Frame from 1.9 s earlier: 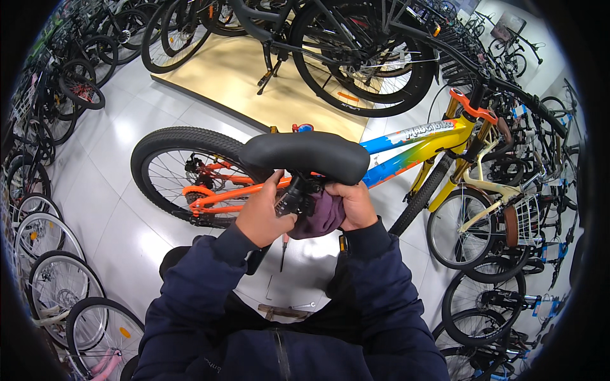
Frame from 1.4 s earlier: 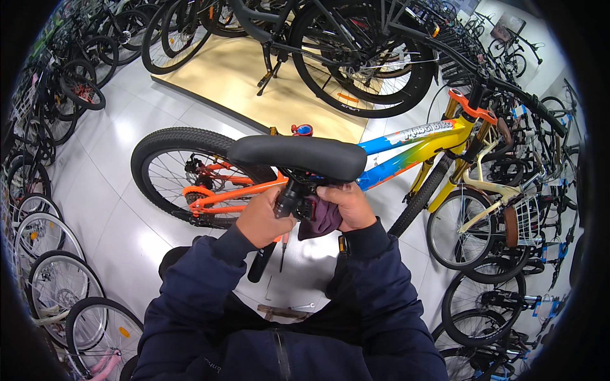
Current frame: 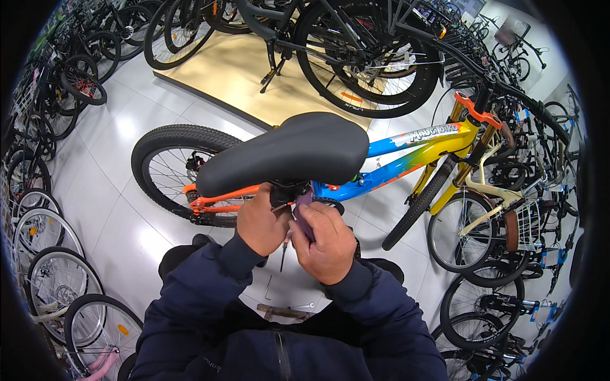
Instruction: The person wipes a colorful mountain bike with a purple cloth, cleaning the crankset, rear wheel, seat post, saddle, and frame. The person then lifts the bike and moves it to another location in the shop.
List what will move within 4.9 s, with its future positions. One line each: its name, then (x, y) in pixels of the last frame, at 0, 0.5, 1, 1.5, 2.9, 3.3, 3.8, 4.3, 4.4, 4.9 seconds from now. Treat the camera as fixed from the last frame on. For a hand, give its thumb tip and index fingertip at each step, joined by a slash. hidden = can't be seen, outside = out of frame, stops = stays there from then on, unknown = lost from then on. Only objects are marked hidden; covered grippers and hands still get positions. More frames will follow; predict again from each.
black saddle with seat post: (284, 155) (263, 141) (269, 143) (246, 137) (195, 128) (205, 140) (211, 122) (231, 115) (230, 114) (209, 119)
purple cloth: (304, 210) (264, 254) (297, 195) (303, 246) (264, 219) (283, 213) (282, 236) (276, 258) (281, 272) (277, 219)
left hand: (286, 207)/(278, 186) (281, 194)/(275, 181) (283, 201)/(285, 179) (262, 180)/(270, 184) (236, 154)/(233, 160) (251, 164)/(242, 160) (254, 170)/(258, 175) (263, 179)/(261, 183) (264, 179)/(264, 182) (252, 168)/(252, 175)
right hand: (296, 222)/(303, 208) (274, 278)/(268, 270) (301, 216)/(301, 201) (302, 222)/(295, 209) (265, 245)/(264, 218) (268, 227)/(277, 194) (267, 222)/(271, 209) (275, 214)/(268, 224) (292, 199)/(270, 223) (256, 240)/(272, 211)

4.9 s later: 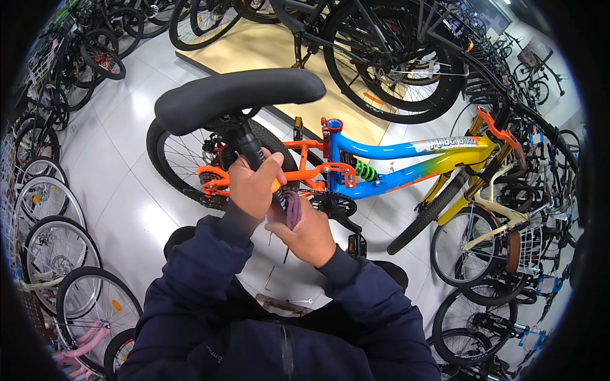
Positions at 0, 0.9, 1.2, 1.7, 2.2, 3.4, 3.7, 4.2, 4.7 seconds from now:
black saddle with seat post: (236, 101) (261, 103) (239, 99) (226, 55) (292, 14) (309, 41) (310, 41) (319, 39) (320, 40)
purple cloth: (292, 210) (291, 260) (289, 220) (304, 220) (317, 226) (312, 231) (311, 231) (316, 228) (393, 54)
left hand: (275, 155)/(274, 162) (290, 169)/(286, 170) (275, 155)/(270, 160) (283, 99)/(281, 117) (338, 56)/(324, 70) (335, 101)/(320, 101) (336, 100)/(318, 100) (309, 92)/(294, 91) (285, 8)/(284, 20)
right hand: (269, 229)/(288, 201) (275, 237)/(276, 234) (272, 237)/(284, 224) (290, 226)/(308, 233) (305, 237)/(317, 235) (302, 245)/(317, 240) (301, 246)/(316, 238) (307, 240)/(319, 233) (394, 68)/(400, 40)

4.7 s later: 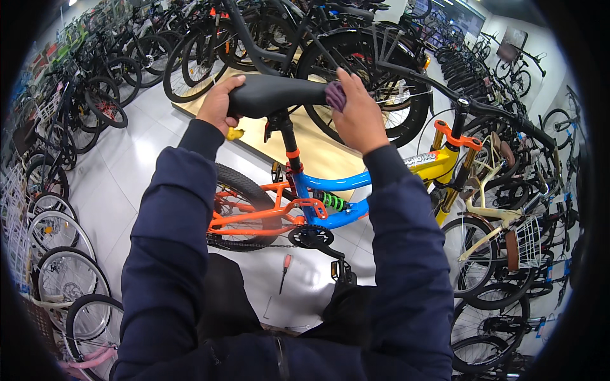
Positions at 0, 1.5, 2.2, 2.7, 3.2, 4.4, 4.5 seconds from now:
black saddle with seat post: (274, 97) (276, 106) (277, 112) (278, 112) stops
purple cloth: (335, 96) (324, 105) (327, 110) (327, 112) (320, 187) (252, 195) (252, 195)
small yellow needle-tip oil bottle: (234, 133) (241, 146) (245, 154) (243, 154) hidden hidden hidden
left hand: (242, 76)/(244, 85) (244, 89)/(243, 101) (247, 95)/(248, 107) (246, 97)/(247, 109) (279, 189)/(279, 187) (247, 184)/(252, 185) (247, 184)/(251, 185)
right hand: (337, 108)/(339, 82) (329, 109)/(332, 99) (332, 113)/(333, 102) (334, 118)/(333, 103) (315, 167)/(317, 164) (274, 180)/(278, 188) (274, 180)/(278, 188)

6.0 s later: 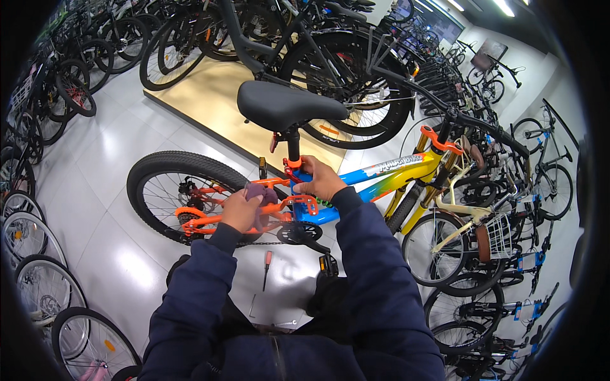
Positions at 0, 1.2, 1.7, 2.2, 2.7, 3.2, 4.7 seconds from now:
purple cloth: (260, 198) (268, 198) (292, 217) (302, 198) (345, 201) (314, 194) (299, 193)
small yellow needle-tip oil bottle: hidden hidden hidden (241, 196) (240, 197) (253, 206) (351, 216)
left hand: (259, 198)/(257, 196) (268, 210)/(265, 209) (298, 228)/(294, 220) (259, 196)/(260, 196) (258, 197)/(259, 198) (270, 211)/(268, 214) (287, 201)/(288, 186)
right hand: (294, 189)/(299, 159) (311, 144)/(304, 159) (294, 230)/(291, 215) (295, 209)/(297, 200) (351, 199)/(352, 203) (301, 202)/(308, 198) (346, 204)/(344, 205)

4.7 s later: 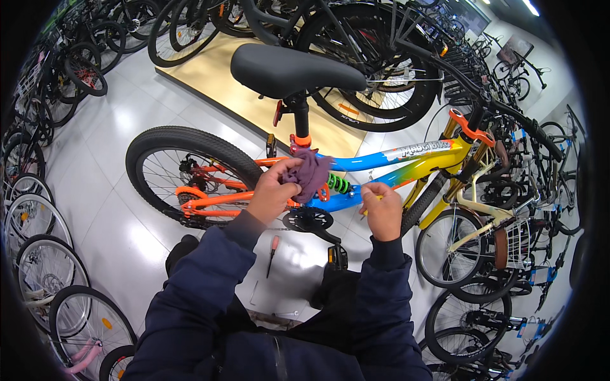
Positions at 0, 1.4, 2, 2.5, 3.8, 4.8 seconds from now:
purple cloth: (308, 174) (310, 186) (316, 188) (322, 189) (281, 178) (312, 210)
small yellow needle-tip oil bottle: (366, 205) (330, 178) (333, 182) (343, 186) (317, 186) (347, 193)
left hand: (294, 183)/(296, 166) (301, 192)/(300, 176) (308, 197)/(307, 183) (314, 207)/(317, 193) (261, 169)/(265, 162) (301, 215)/(305, 214)
right hand: (361, 191)/(359, 192) (331, 179)/(333, 183) (334, 179)/(334, 182) (342, 184)/(343, 187) (317, 188)/(318, 188) (347, 194)/(349, 199)

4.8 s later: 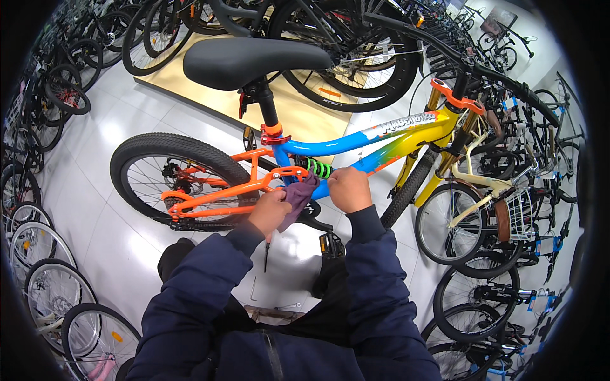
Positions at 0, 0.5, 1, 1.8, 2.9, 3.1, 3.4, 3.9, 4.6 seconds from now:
purple cloth: (298, 199) (302, 208) (302, 205) (304, 205) (310, 204) stops
small yellow needle-tip oil bottle: (332, 178) (331, 186) (327, 181) (352, 185) (325, 182) (330, 180) (329, 194) (333, 192) (338, 188)
left hand: (287, 206)/(292, 204) (295, 222)/(302, 219) (293, 214)/(299, 212) (297, 212)/(300, 210) (312, 225)/(312, 210) (311, 227)/(312, 210) (315, 225)/(311, 212) (309, 220)/(305, 213) (313, 220)/(313, 206)
right hand: (332, 179)/(334, 184) (334, 185)/(336, 189) (329, 181)/(329, 186) (349, 182)/(351, 183) (326, 182)/(328, 185) (330, 179)/(332, 182) (327, 192)/(331, 195) (301, 195)/(306, 197) (338, 187)/(337, 189)

